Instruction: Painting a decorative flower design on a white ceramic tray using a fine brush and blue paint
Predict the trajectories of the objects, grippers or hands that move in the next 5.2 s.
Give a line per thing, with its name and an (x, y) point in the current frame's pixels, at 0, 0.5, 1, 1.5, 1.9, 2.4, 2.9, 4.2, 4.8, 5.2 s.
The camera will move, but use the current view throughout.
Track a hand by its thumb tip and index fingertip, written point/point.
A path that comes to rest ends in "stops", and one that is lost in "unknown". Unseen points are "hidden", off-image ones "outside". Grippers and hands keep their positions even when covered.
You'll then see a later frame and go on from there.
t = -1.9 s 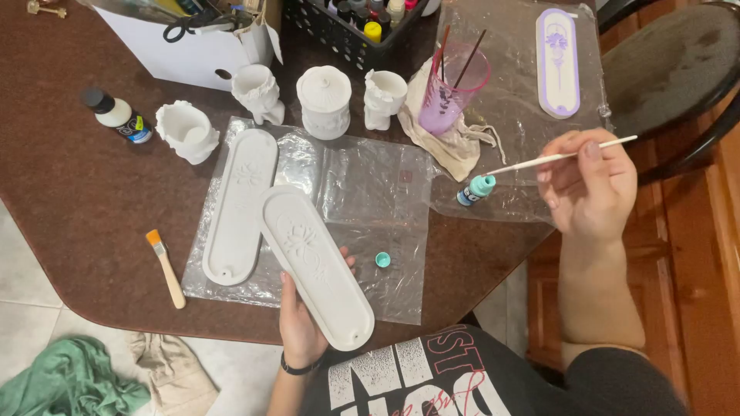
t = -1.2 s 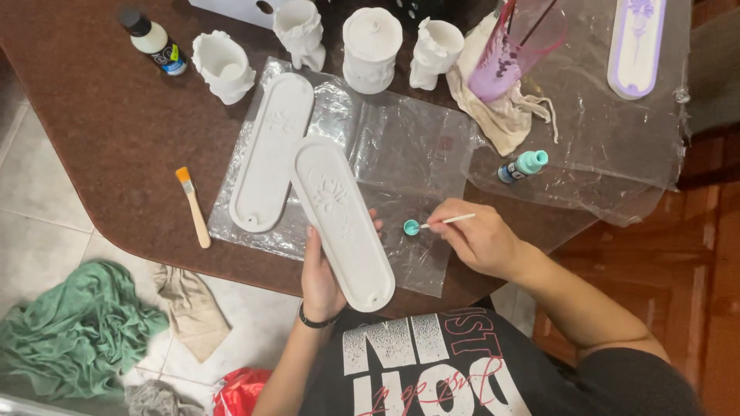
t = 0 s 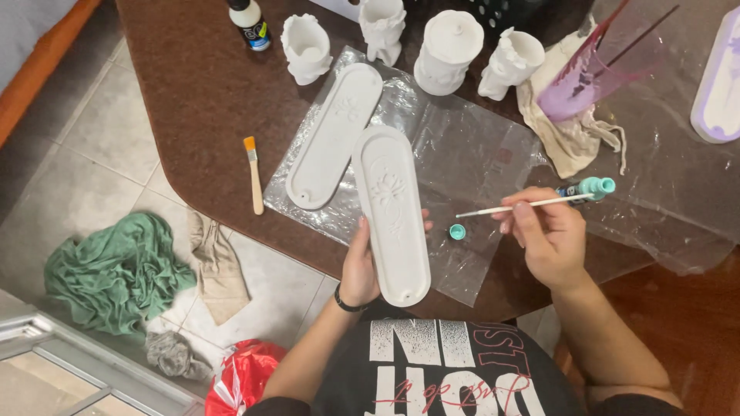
white oval ceramic tray with lotus relief: (391, 215) (397, 220) (401, 223) stops
fine white paintbrush: (524, 205) (463, 240) (461, 240) (465, 241) (469, 246) (465, 247) (465, 250) (471, 248) (468, 251) (473, 245)
left hand: (361, 215)/(410, 204) (379, 231)/(400, 199) (382, 237)/(398, 204) (384, 240)/(409, 207) (381, 241)/(404, 212) (385, 246)/(413, 221) (391, 246)/(416, 227) (383, 243)/(411, 211) stops
right hand: (517, 205)/(505, 206) (449, 233)/(440, 229) (446, 229)/(435, 225) (452, 231)/(439, 228) (450, 236)/(438, 232) (453, 235)/(441, 233) (450, 241)/(441, 235) (456, 239)/(443, 235) (452, 242)/(437, 236) (460, 237)/(445, 233)

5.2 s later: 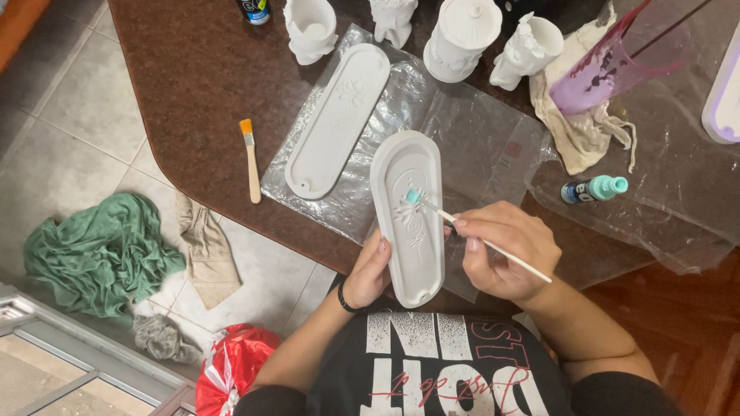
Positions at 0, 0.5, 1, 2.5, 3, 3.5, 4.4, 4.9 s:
fine white paintbrush: (484, 242) (484, 245) (491, 235) (540, 232) (498, 227) (501, 227) (466, 242) (467, 242)
left hand: (389, 236)/(418, 201) (388, 238)/(414, 201) (391, 240)/(422, 206) (393, 239)/(423, 201) (377, 224)/(406, 192) (377, 225)/(406, 193) (383, 230)/(398, 197) (385, 229)/(403, 197)
right hand: (471, 232)/(455, 227) (469, 238)/(453, 233) (475, 227)/(461, 223) (522, 228)/(511, 215) (485, 224)/(483, 226) (484, 225)/(483, 226) (445, 226)/(434, 224) (446, 225)/(434, 224)

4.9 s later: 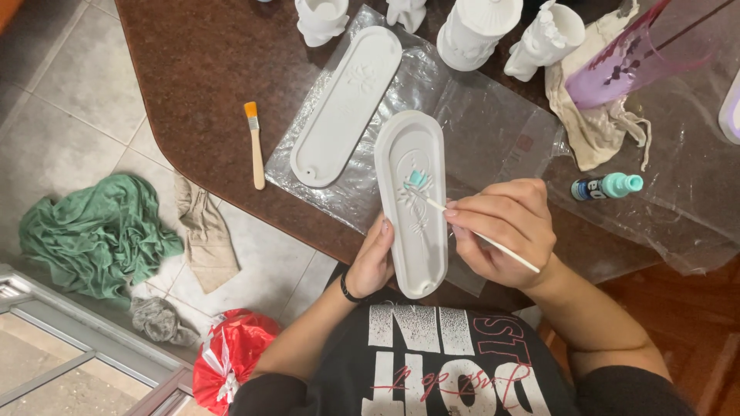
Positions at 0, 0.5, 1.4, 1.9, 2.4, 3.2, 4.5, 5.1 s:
left hand: (389, 218)/(409, 185) (389, 220)/(409, 187) (399, 226)/(422, 190) (397, 226)/(418, 189) (395, 226)/(416, 194) (400, 226)/(428, 194) (399, 227)/(424, 193) (401, 236)/(418, 212)
right hand: (457, 216)/(445, 214) (463, 215)/(451, 213) (465, 218)/(455, 211) (465, 215)/(457, 211) (462, 220)/(453, 215) (470, 223)/(461, 217) (461, 220)/(452, 218) (462, 227)/(453, 222)

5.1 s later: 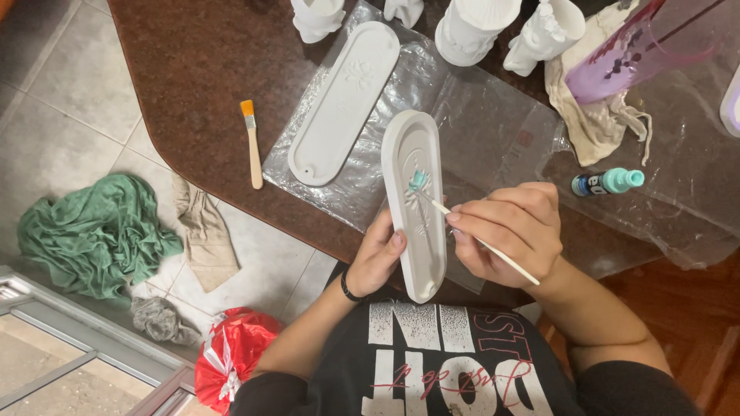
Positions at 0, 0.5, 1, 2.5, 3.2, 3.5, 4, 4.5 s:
white oval ceramic tray with lotus relief: (415, 207) (414, 207) (415, 206) (410, 210) (396, 204) stops
fine white paintbrush: (481, 240) (482, 238) (481, 236) (493, 228) (490, 216) (468, 215) stops
left hand: (398, 231)/(416, 206) (398, 230)/(417, 201) (397, 231)/(415, 205) (398, 237)/(421, 197) (360, 197)/(425, 190) (365, 196)/(428, 191) (366, 201)/(417, 191) (368, 201)/(420, 191)
right hand: (459, 222)/(450, 218) (463, 220)/(452, 218) (461, 219)/(451, 216) (472, 216)/(462, 209) (473, 203)/(470, 203) (453, 199)/(448, 202) (448, 200)/(438, 203) (449, 198)/(440, 200)

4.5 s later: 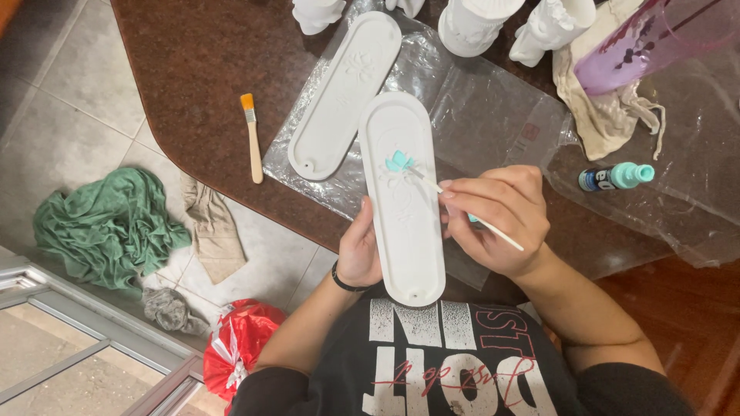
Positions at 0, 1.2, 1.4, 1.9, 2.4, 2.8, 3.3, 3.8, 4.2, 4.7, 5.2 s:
white oval ceramic tray with lotus relief: (402, 199) (404, 200) (405, 201) (406, 174) (414, 175) (412, 177) (430, 183) (453, 208) (461, 209) (454, 214) (457, 218)
fine white paintbrush: (466, 210) (473, 216) (479, 218) (571, 219) (504, 218) (512, 218) (633, 244) (540, 290) (533, 288) (548, 303) (557, 314)
left hand: (370, 196)/(424, 185) (381, 207)/(419, 183) (383, 214)/(417, 184) (366, 192)/(432, 167) (379, 189)/(435, 165) (375, 187)/(438, 168) (367, 187)/(467, 175) (380, 247)/(463, 231) (390, 253)/(453, 210) (394, 249)/(454, 216) (394, 256)/(456, 220)
right hand: (452, 193)/(442, 196) (459, 201)/(449, 202) (462, 203)/(457, 203) (545, 214)/(542, 223) (488, 214)/(486, 216) (495, 212)/(490, 217) (602, 236)/(588, 225) (507, 288)/(523, 278) (497, 279)/(501, 266) (482, 281)/(486, 252) (488, 289)/(490, 263)

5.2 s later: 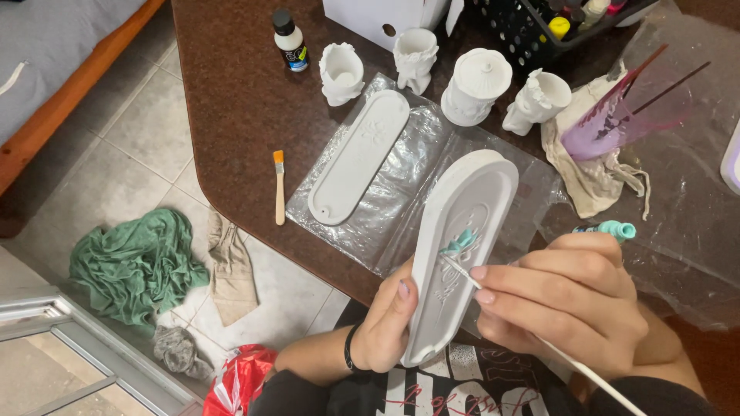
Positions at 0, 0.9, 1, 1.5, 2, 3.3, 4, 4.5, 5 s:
white oval ceramic tray with lotus relief: (459, 259) (440, 244) (427, 224) (424, 210) (424, 213) (445, 232) stops
fine white paintbrush: (539, 336) (635, 291) (628, 265) (508, 269) (511, 269) (532, 251) (527, 252) (529, 252) (535, 254)
left hand: (406, 286)/(460, 262) (394, 247)/(458, 223) (376, 223)/(458, 215) (387, 205)/(449, 202) (387, 211)/(449, 206) (413, 242)/(456, 234) stops
right hand: (482, 315)/(484, 293) (602, 274)/(607, 269) (563, 240)/(569, 251) (487, 265)/(490, 265) (485, 265)/(489, 264) (488, 229)/(483, 225) (487, 229)/(478, 225) (488, 230)/(480, 226) (490, 232)/(484, 229)

